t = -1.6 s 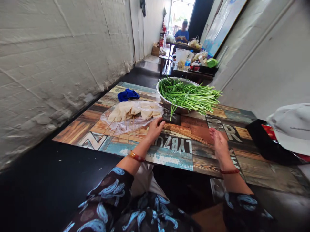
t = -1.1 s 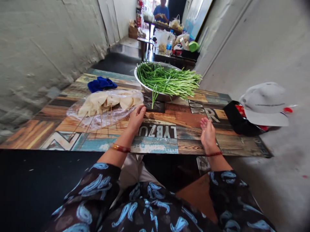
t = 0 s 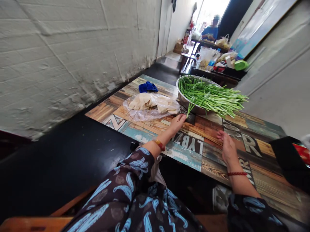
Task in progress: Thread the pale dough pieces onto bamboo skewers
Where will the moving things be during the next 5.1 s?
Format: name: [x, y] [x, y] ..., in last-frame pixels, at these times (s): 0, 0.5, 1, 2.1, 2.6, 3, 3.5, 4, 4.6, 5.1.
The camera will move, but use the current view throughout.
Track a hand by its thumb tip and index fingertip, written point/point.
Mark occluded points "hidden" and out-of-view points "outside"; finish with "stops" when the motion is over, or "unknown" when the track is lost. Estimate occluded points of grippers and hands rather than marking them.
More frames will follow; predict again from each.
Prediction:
pale half-round dough piece: hidden hidden hidden hidden hidden [160, 106] [176, 115] [174, 120] [169, 123] [169, 124]
left hand: [186, 116]/[187, 116] [185, 121]/[186, 118] [164, 103]/[163, 106] [167, 107]/[162, 107] [161, 106]/[161, 105] [158, 104]/[158, 105] [175, 124]/[176, 118] [175, 122]/[174, 119] [171, 125]/[168, 119] [170, 126]/[168, 120]
right hand: [225, 135]/[219, 131] [203, 135]/[202, 129] [174, 120]/[171, 119] [186, 113]/[181, 114] [185, 113]/[180, 113] [183, 115]/[178, 115] [180, 118]/[171, 119] [178, 122]/[172, 120] [189, 120]/[186, 120] [188, 124]/[187, 126]

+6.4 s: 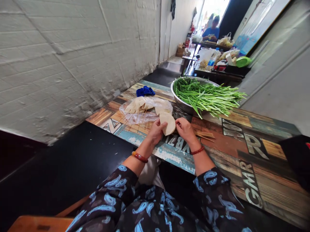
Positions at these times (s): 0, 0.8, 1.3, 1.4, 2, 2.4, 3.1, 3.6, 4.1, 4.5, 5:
left hand: [169, 124]/[167, 118] [167, 122]/[166, 118] [163, 122]/[162, 118] [166, 122]/[165, 117] [169, 122]/[167, 116] [169, 122]/[167, 116] [170, 123]/[169, 118] [167, 121]/[166, 117] [170, 124]/[170, 119] [169, 123]/[169, 118] [164, 120]/[163, 117]
right hand: [177, 124]/[175, 126] [185, 128]/[182, 123] [189, 126]/[185, 126] [188, 125]/[185, 126] [183, 125]/[182, 127] [182, 124]/[180, 124] [180, 124]/[179, 125] [181, 122]/[179, 123] [179, 124]/[177, 124] [180, 125]/[179, 123] [186, 126]/[184, 125]

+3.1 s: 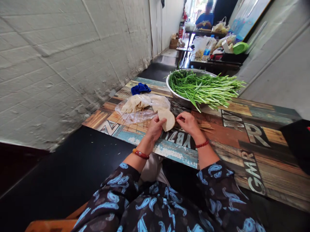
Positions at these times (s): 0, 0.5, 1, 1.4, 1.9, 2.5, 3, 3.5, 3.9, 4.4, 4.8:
pale half-round dough piece: [167, 119] [163, 118] [167, 119] [166, 119] [160, 119] [163, 117] [158, 117] [147, 118] [157, 126] [159, 124] [159, 100]
thin bamboo skewer: hidden hidden hidden hidden hidden hidden hidden hidden [178, 137] [184, 131] [180, 125]
left hand: [167, 119]/[166, 115] [164, 118]/[162, 114] [168, 121]/[167, 115] [166, 120]/[166, 115] [161, 118]/[160, 115] [165, 116]/[163, 111] [157, 116]/[155, 111] [146, 118]/[146, 112] [157, 125]/[157, 118] [159, 122]/[158, 117] [161, 102]/[158, 94]
right hand: [178, 120]/[177, 121] [178, 117]/[177, 119] [177, 120]/[175, 120] [178, 120]/[177, 119] [184, 121]/[182, 120] [180, 121]/[178, 120] [188, 123]/[185, 120] [195, 120]/[191, 116] [173, 132]/[168, 128] [183, 131]/[181, 130] [174, 114]/[172, 117]

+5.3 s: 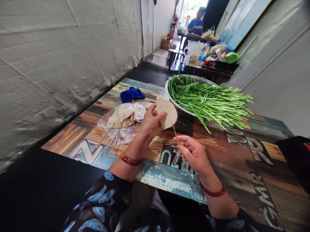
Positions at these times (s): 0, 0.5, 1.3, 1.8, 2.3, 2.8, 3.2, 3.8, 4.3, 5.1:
pale half-round dough piece: [167, 113] [168, 113] [168, 113] [170, 114] [171, 115] [171, 116] stops
thin bamboo skewer: [185, 160] [185, 163] [186, 166] [187, 166] [186, 164] [184, 162] [184, 161] [185, 159] [184, 154] [183, 153]
left hand: [170, 113]/[163, 104] [168, 113]/[163, 107] [169, 114]/[164, 108] [171, 116]/[166, 110] [172, 116]/[167, 110] [172, 116]/[167, 110] [173, 118]/[168, 110] [173, 117]/[168, 111] stops
right hand: [178, 146]/[172, 139] [177, 144]/[172, 140] [175, 144]/[170, 138] [174, 143]/[171, 137] [175, 141]/[171, 135] [176, 141]/[172, 134] [176, 140]/[173, 134] [177, 140]/[173, 132] [177, 140]/[173, 133] [177, 138]/[176, 141]

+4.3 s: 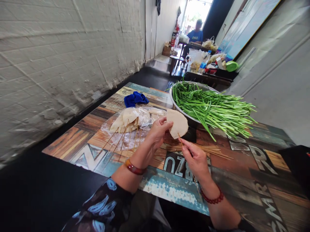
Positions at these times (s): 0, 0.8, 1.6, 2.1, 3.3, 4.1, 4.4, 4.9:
right hand: [183, 147]/[178, 139] [182, 146]/[180, 148] [184, 145]/[180, 147] [183, 144]/[180, 146] [182, 144]/[179, 146] [182, 143]/[184, 145] [181, 143]/[184, 144] [181, 142]/[185, 143]

